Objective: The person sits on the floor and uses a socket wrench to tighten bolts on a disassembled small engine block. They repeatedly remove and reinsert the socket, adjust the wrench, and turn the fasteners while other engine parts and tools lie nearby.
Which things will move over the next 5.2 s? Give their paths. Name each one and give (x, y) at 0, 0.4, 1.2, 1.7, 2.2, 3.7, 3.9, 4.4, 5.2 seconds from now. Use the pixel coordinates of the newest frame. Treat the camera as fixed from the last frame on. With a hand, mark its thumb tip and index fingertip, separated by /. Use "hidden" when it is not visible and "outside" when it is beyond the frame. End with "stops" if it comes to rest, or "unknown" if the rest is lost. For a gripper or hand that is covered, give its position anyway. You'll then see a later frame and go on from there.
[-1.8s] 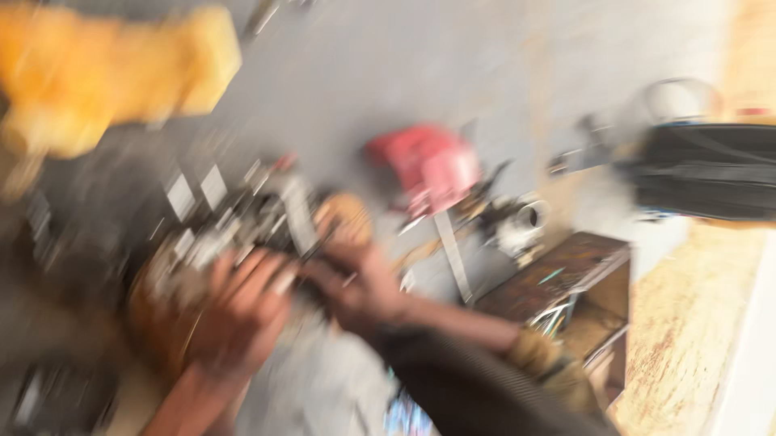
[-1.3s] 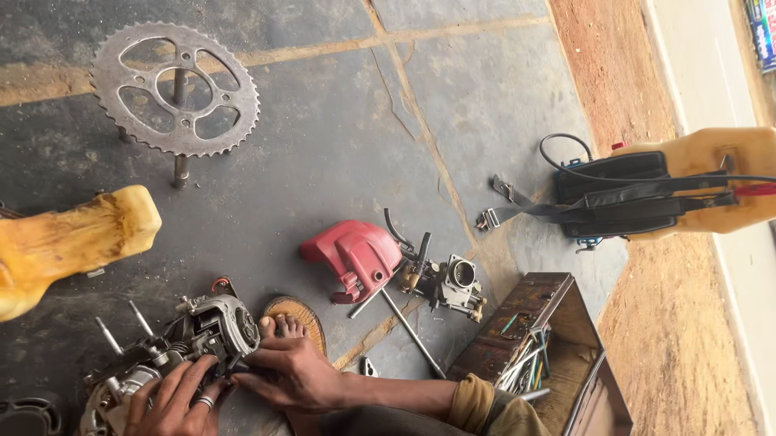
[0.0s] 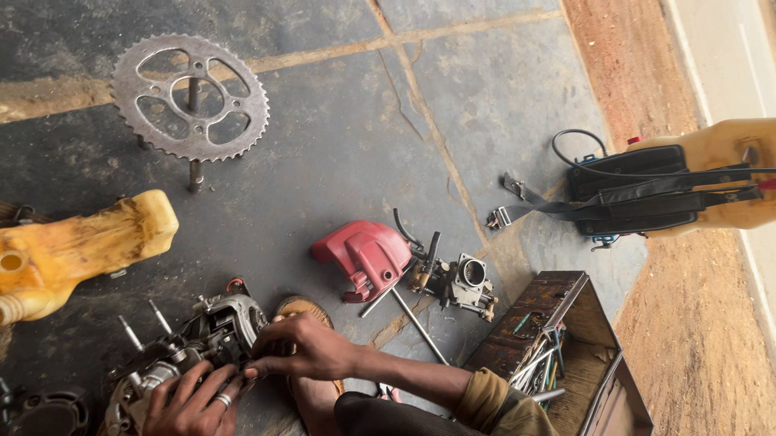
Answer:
small metal engine block: (182, 363) (179, 363) (208, 358) (203, 356) (203, 360) (203, 351) (208, 345) (208, 342) (199, 341)
small black plastic part with bolt: (246, 369) (244, 364) (258, 359) (268, 356) (277, 350) (278, 341) (282, 338) (284, 341) (275, 340)
left hand: (230, 397)/(241, 373) (233, 393)/(235, 373) (260, 385)/(249, 360) (268, 376)/(261, 366) (271, 367)/(266, 373) (265, 362)/(272, 347) (268, 362)/(271, 364) (270, 361)/(270, 361) (277, 356)/(263, 344)
right hand: (255, 375)/(259, 360) (243, 360)/(269, 366) (259, 360)/(262, 348) (269, 356)/(273, 347) (278, 343)/(269, 339) (284, 347)/(277, 333) (283, 344)/(279, 332) (283, 344)/(281, 333) (276, 349)/(274, 333)

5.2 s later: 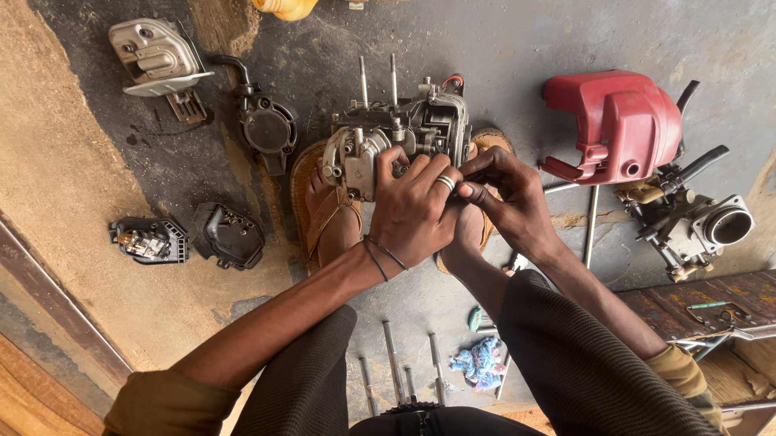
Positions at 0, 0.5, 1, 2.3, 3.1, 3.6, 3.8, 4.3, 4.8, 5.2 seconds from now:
small black plastic part with bolt: (464, 184) (467, 184) (464, 181) (460, 178) (462, 170) (465, 169) (463, 166) (463, 164) hidden hidden
left hand: (458, 201)/(454, 182) (459, 200)/(454, 183) (446, 201)/(454, 187) (439, 193)/(445, 165) (448, 184)/(451, 150) (444, 180)/(452, 146) (445, 178)/(452, 145) (449, 170)/(455, 132) (457, 163)/(485, 135) (450, 155)/(469, 119)
right hand: (461, 193)/(464, 177) (457, 199)/(463, 170) (455, 202)/(453, 171) (467, 188)/(454, 161) (445, 184)/(456, 152) (448, 183)/(462, 149) (448, 183)/(461, 149) (456, 180)/(451, 150) (452, 175)/(452, 142) (437, 187)/(438, 159)

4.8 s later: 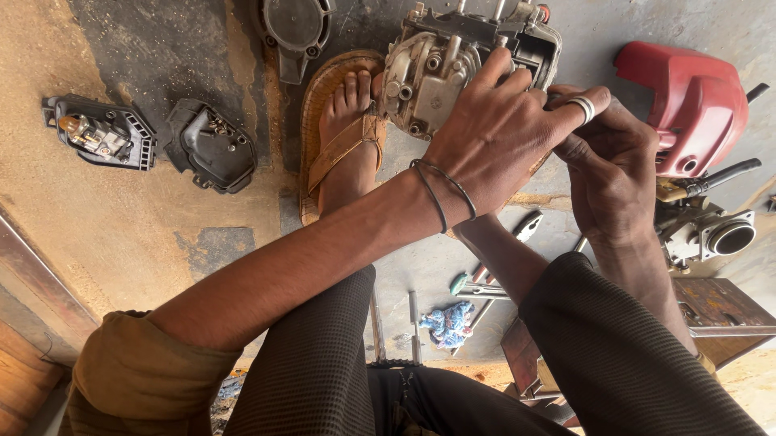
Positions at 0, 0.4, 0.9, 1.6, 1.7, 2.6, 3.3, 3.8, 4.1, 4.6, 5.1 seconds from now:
small metal engine block: (467, 67) (472, 64) (463, 64) (540, 63) (555, 52) (552, 99) (539, 75) (536, 62) (523, 42) (508, 41) (517, 49)
small black plastic part with bolt: hidden hidden hidden (583, 95) (590, 94) (548, 128) (558, 123) (552, 120) (550, 103) (539, 91) (542, 97)
left hand: (548, 121)/(602, 92) (540, 110)/(588, 67) (540, 112)/(581, 45) (564, 99)/(594, 76) (571, 96)/(599, 74) (560, 145)/(584, 121) (550, 115)/(570, 112) (548, 114)/(568, 111) (530, 95)/(568, 96) (508, 86)/(544, 79) (519, 87)/(554, 77)
right hand: (555, 136)/(561, 93) (532, 147)/(536, 112) (541, 130)/(526, 124) (571, 128)/(554, 123) (573, 125)/(557, 122) (548, 143)/(525, 140) (546, 139)/(547, 122) (540, 129)/(546, 112) (534, 120)/(540, 100) (582, 109)/(545, 85) (584, 105)/(554, 83)

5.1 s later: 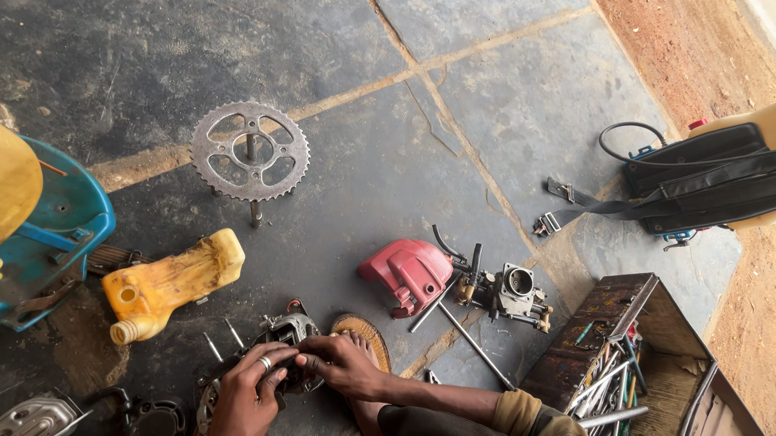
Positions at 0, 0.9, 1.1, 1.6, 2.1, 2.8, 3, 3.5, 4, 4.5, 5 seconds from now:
small metal engine block: (261, 361) (263, 352) (262, 353) (266, 349) (257, 350) (254, 345) (256, 339) (264, 337) (256, 347) stops
small black plastic part with bolt: (291, 367) (296, 358) (297, 360) (298, 351) (298, 341) (294, 342) (299, 346) (296, 347) stops
left hand: (280, 371)/(295, 348) (277, 372)/(289, 345) (280, 370)/(290, 348) (282, 363)/(295, 334) (280, 351)/(296, 328) (284, 343)/(291, 327) (292, 339)/(294, 325) (286, 333)/(293, 329) (281, 331)/(288, 330) stops
right hand: (298, 362)/(292, 354) (296, 352)/(292, 348) (296, 355)/(292, 350) (309, 340)/(308, 330) (307, 333)/(303, 325) (306, 346)/(304, 335) (305, 360)/(308, 354) (295, 350)/(297, 351) (297, 351)/(297, 351) (306, 350)/(305, 351) (303, 350)/(301, 352)

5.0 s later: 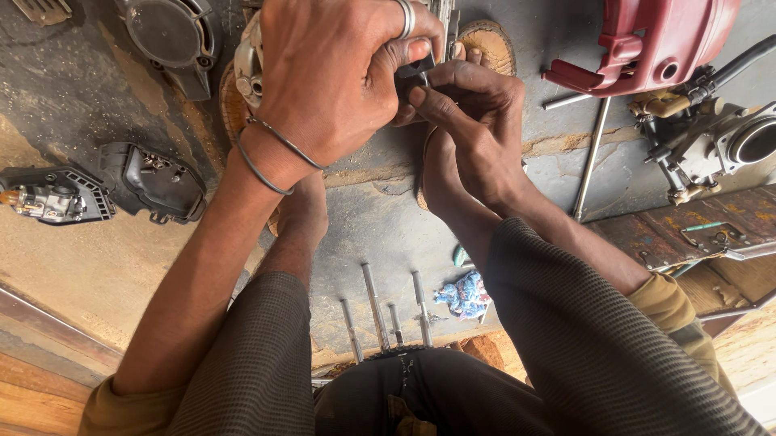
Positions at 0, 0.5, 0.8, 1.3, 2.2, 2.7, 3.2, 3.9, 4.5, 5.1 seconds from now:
small metal engine block: (346, 39) (339, 43) (331, 47) (333, 49) (342, 52) (339, 50) (336, 51) (339, 101) stops
small black plastic part with bolt: (415, 73) (413, 69) (408, 74) (404, 81) (423, 81) (426, 57) (425, 65) (422, 75) (427, 72) (419, 70)
left hand: (406, 34)/(424, 48) (394, 36)/(420, 44) (401, 38)/(417, 47) (402, 51)/(413, 57) (383, 83)/(426, 71) (398, 76)/(428, 78) (441, 66)/(431, 50) (436, 43)/(435, 57) (442, 37)/(430, 59) (422, 46)/(418, 68)
right hand: (419, 95)/(411, 95) (411, 92)/(411, 87) (409, 92)/(407, 89) (415, 92)/(427, 76) (429, 91)/(417, 77) (415, 89)/(410, 71) (420, 86)/(412, 62) (386, 71)/(390, 27) (381, 74)/(399, 23) (402, 92)/(452, 87)

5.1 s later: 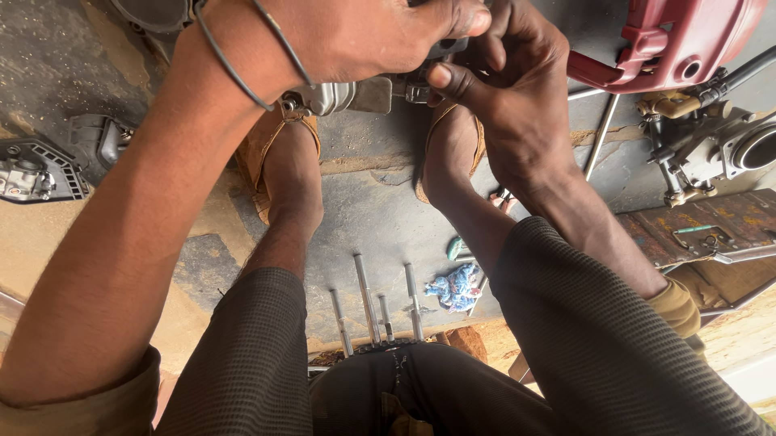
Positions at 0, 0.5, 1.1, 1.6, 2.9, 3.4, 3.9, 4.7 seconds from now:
small metal engine block: (352, 75) (378, 48) (369, 46) (381, 26) (348, 42) (352, 24) (354, 25) (391, 4)
small black plastic part with bolt: (449, 48) (449, 55) (423, 58) (409, 70) hidden hidden hidden hidden
left hand: (454, 21)/(444, 47) (453, 18)/(456, 18) outside outside outside (365, 58)/outside unknown
right hand: (431, 72)/(486, 71) (431, 33)/outside (389, 72)/(419, 5) (397, 91)/(421, 70) (420, 54)/(387, 22) (414, 57)/(404, 34) (423, 36)/(428, 22) (415, 85)/(426, 60)

